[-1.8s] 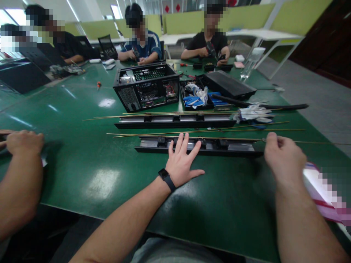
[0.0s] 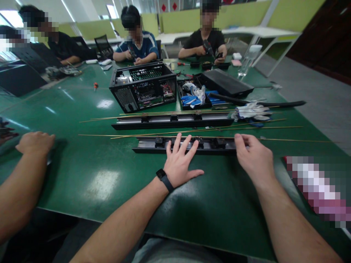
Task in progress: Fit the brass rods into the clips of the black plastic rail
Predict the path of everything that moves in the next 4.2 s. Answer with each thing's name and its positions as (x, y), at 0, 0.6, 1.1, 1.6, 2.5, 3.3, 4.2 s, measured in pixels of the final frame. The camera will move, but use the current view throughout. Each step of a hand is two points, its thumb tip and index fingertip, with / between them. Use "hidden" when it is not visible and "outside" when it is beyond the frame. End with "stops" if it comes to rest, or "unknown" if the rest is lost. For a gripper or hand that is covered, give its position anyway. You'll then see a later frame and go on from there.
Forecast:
right hand: (235, 133)/(234, 138) (235, 134)/(234, 138) (235, 134)/(235, 138) (238, 133)/(237, 139) (236, 134)/(236, 138) (227, 137)/(228, 136) (230, 136)/(231, 137)

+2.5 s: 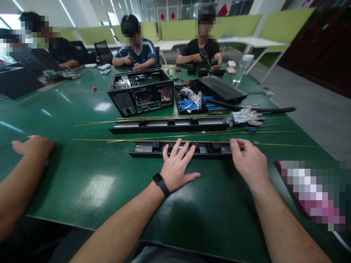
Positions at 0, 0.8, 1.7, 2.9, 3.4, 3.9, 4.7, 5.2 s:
right hand: (231, 139)/(231, 143) (222, 142)/(223, 141) (225, 140)/(226, 141) stops

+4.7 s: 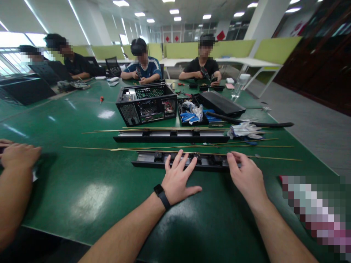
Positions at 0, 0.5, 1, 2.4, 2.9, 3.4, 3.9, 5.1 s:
right hand: (227, 153)/(228, 154) (227, 154)/(226, 154) (229, 153)/(229, 155) (230, 154)/(232, 156) (223, 157)/(224, 154) (228, 154)/(228, 155) (240, 152)/(241, 156) (220, 156)/(221, 153)

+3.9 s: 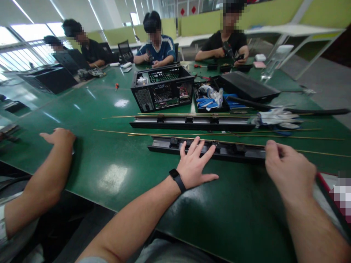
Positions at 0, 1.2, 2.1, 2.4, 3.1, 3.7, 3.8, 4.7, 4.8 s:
long thin brass rod: (204, 140) (204, 139) (201, 139) (200, 140) (197, 140) stops
right hand: (269, 142)/(267, 147) (242, 145)/(243, 143) (242, 145)/(242, 142) (239, 146)/(240, 142) (239, 146)/(241, 142) (237, 146)/(240, 142) (240, 146)/(243, 141) (242, 147)/(244, 144) (242, 147)/(244, 144)

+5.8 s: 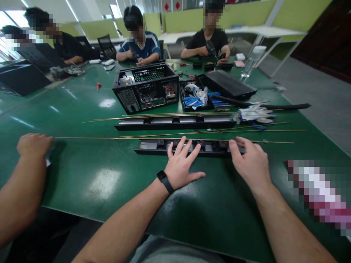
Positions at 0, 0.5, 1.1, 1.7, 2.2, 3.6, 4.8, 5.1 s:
left hand: (202, 174)/(200, 146) (201, 172)/(199, 145) (202, 171)/(201, 146) (203, 172)/(201, 146) (201, 173)/(200, 146) (199, 163)/(196, 144) (164, 143)/(164, 129) (162, 143)/(161, 128)
right hand: (230, 140)/(232, 139) (231, 139)/(232, 139) (231, 139)/(232, 139) (232, 139)/(233, 140) (242, 137)/(241, 141) (239, 138)/(240, 141) stops

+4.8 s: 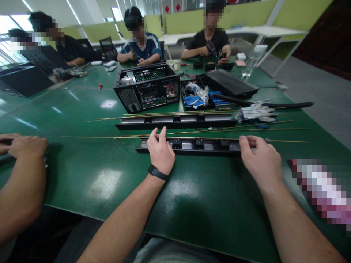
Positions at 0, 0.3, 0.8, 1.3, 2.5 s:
left hand: (165, 142)/(165, 127) (163, 142)/(162, 127) (164, 143)/(163, 128) (193, 153)/(195, 141) (203, 165)/(199, 144)

